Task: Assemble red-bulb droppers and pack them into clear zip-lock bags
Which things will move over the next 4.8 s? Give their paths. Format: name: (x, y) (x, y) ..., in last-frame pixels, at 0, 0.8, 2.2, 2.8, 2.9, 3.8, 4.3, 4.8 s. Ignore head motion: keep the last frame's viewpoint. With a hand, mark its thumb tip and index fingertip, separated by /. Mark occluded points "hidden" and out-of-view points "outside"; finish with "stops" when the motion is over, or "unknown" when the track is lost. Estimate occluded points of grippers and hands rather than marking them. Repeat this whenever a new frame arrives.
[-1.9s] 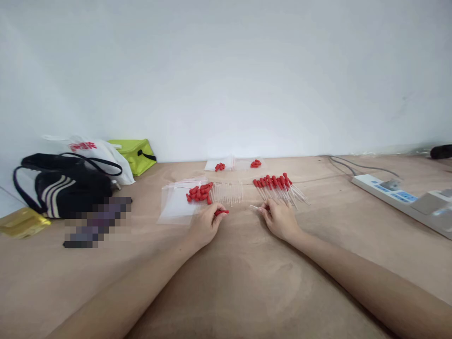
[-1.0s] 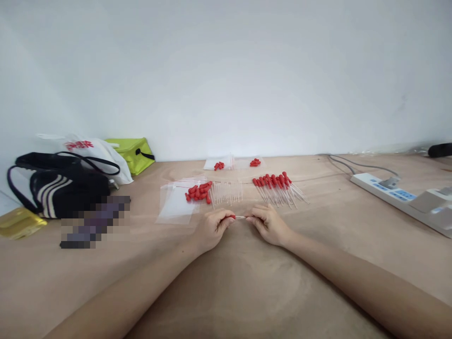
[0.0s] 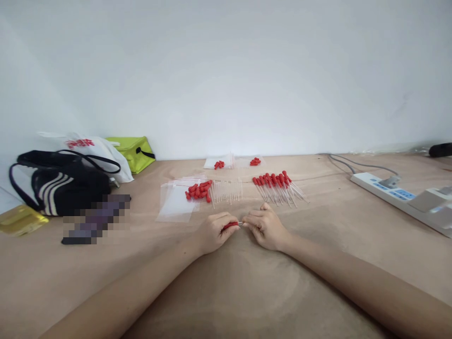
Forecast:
red rubber bulb: (230, 225) (282, 181) hidden hidden hidden hidden hidden hidden
red rubber bulb: hidden hidden (206, 198) (226, 218) (229, 218) (234, 223) stops
clear dropper tube: hidden hidden (242, 189) (251, 213) (248, 215) (244, 222) (244, 224) (242, 225)
left hand: (238, 225)/(239, 228) (231, 219)/(233, 218) (207, 202)/(210, 196) (231, 219)/(232, 220) (233, 220)/(234, 221) (236, 223)/(238, 226) (237, 226)/(237, 228) (240, 226)/(238, 230)
right hand: (246, 224)/(243, 229) (284, 184)/(282, 182) (248, 191)/(250, 188) (260, 217)/(255, 218) (257, 218)/(251, 218) (253, 222)/(248, 226) (252, 224)/(249, 229) (246, 225)/(244, 230)

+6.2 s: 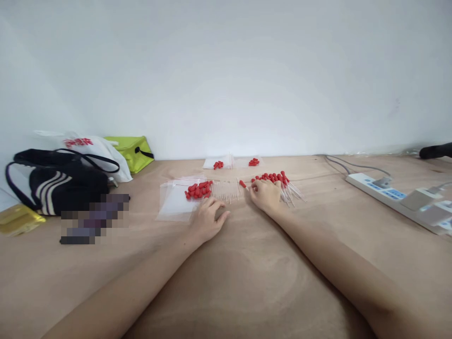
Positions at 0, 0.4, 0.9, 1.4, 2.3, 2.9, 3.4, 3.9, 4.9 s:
red rubber bulb: hidden (197, 197) (201, 196) (223, 219) (229, 213) (229, 217) (230, 219) (232, 221) (228, 216)
clear dropper tube: hidden hidden hidden (237, 188) (246, 208) (241, 216) (241, 219) (241, 220) (239, 216)
left hand: (226, 212)/(225, 208) (203, 195)/(201, 195) (206, 195)/(203, 196) (224, 219)/(222, 217) (230, 215)/(233, 216) (233, 218)/(235, 221) (235, 220)/(235, 223) (236, 222)/(235, 224) (235, 218)/(234, 215)
right hand: (252, 187)/(254, 189) (251, 184)/(252, 186) (244, 184)/(246, 186) (238, 185)/(241, 188) (260, 213)/(248, 210) (256, 217)/(242, 217) (250, 219)/(246, 223) (246, 219)/(251, 229) (244, 218)/(245, 221)

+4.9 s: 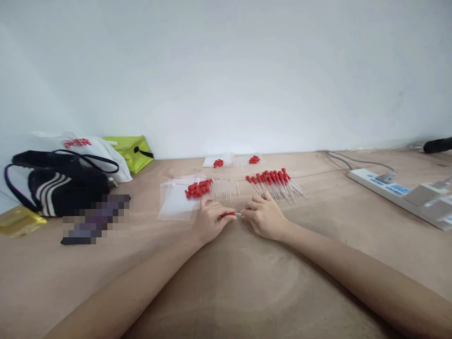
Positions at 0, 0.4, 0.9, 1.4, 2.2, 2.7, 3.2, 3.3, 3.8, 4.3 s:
red rubber bulb: (228, 215) (270, 178) hidden hidden hidden hidden hidden hidden hidden hidden
red rubber bulb: hidden hidden hidden (198, 193) (221, 198) (227, 216) (229, 210) (230, 211) (234, 218) (233, 220)
clear dropper tube: hidden hidden hidden hidden (236, 187) (254, 200) (243, 208) (242, 211) (242, 216) (241, 219)
left hand: (235, 216)/(234, 213) (230, 215)/(229, 203) (226, 209)/(224, 207) (203, 193)/(200, 192) (217, 200)/(216, 201) (228, 216)/(230, 217) (234, 212)/(234, 212) (234, 212)/(235, 213) (236, 217)/(237, 221) (237, 220)/(237, 222)
right hand: (244, 216)/(245, 220) (268, 180)/(268, 179) (259, 180)/(263, 183) (244, 185)/(245, 182) (238, 184)/(240, 190) (261, 207)/(253, 202) (252, 212)/(245, 211) (251, 213)/(243, 212) (253, 214)/(245, 218) (248, 218)/(244, 222)

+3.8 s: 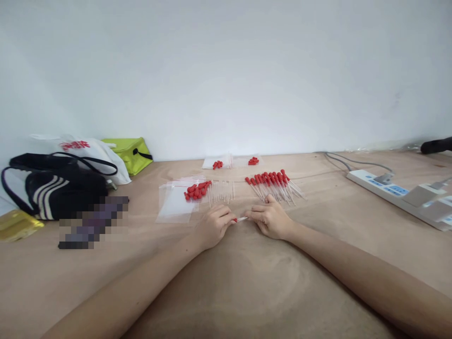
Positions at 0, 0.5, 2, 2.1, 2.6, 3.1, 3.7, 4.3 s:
red rubber bulb: hidden hidden hidden hidden (193, 194) (221, 201) (231, 214) (231, 211)
clear dropper tube: hidden hidden hidden hidden (234, 190) (237, 192) (249, 201) (242, 211)
left hand: (236, 219)/(237, 224) (237, 222)/(236, 224) (229, 212)/(228, 210) (224, 206)/(222, 204) (200, 192)/(195, 193) (221, 203)/(219, 203) (235, 215)/(237, 217) (233, 212)/(236, 213)
right hand: (252, 217)/(245, 220) (247, 220)/(244, 224) (245, 185)/(247, 186) (238, 187)/(241, 187) (235, 188)/(238, 190) (243, 189)/(246, 188) (256, 206)/(250, 207) (249, 214)/(243, 217)

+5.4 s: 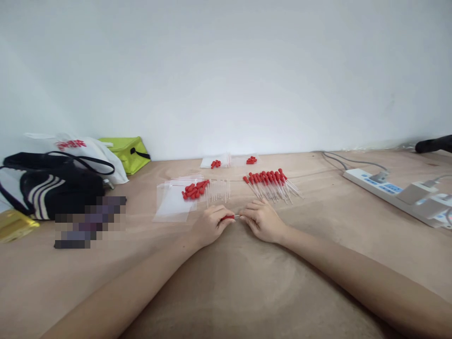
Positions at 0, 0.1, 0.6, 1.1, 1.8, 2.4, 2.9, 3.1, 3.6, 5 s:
red rubber bulb: (228, 217) (228, 214) (265, 177) hidden hidden hidden hidden hidden hidden hidden
red rubber bulb: hidden hidden hidden hidden (188, 192) (197, 194) (227, 216) (226, 211) (226, 211) (228, 221)
clear dropper tube: hidden hidden hidden hidden (228, 188) (228, 189) (248, 194) (249, 204) (240, 211) (239, 220)
left hand: (233, 219)/(234, 220) (232, 216)/(235, 213) (232, 218)/(234, 216) (229, 215)/(229, 212) (192, 193)/(189, 194) (201, 193)/(200, 193) (226, 216)/(230, 217) (228, 214)/(230, 215) (228, 212)/(231, 213) (233, 222)/(233, 225)
right hand: (242, 219)/(240, 222) (243, 218)/(243, 221) (264, 179)/(264, 180) (235, 189)/(235, 188) (229, 190)/(233, 185) (230, 190)/(231, 187) (249, 193)/(244, 195) (257, 210)/(254, 213) (250, 215)/(245, 216) (245, 220)/(243, 225)

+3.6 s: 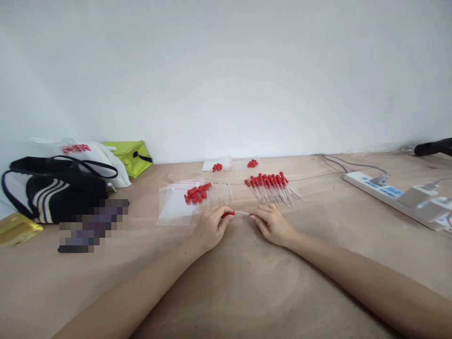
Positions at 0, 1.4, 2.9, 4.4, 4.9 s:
red rubber bulb: (229, 214) (231, 225) hidden hidden hidden
clear dropper tube: (243, 214) (241, 223) hidden hidden hidden
red rubber bulb: hidden hidden (194, 199) (228, 213) (229, 216)
clear dropper tube: hidden hidden (231, 192) (248, 213) (242, 216)
left hand: (231, 216)/(234, 216) (236, 225)/(236, 228) (201, 198)/(195, 197) (227, 214)/(231, 214) (232, 217)/(236, 219)
right hand: (253, 218)/(247, 219) (248, 224)/(246, 228) (233, 191)/(235, 188) (255, 216)/(253, 217) (251, 218)/(244, 216)

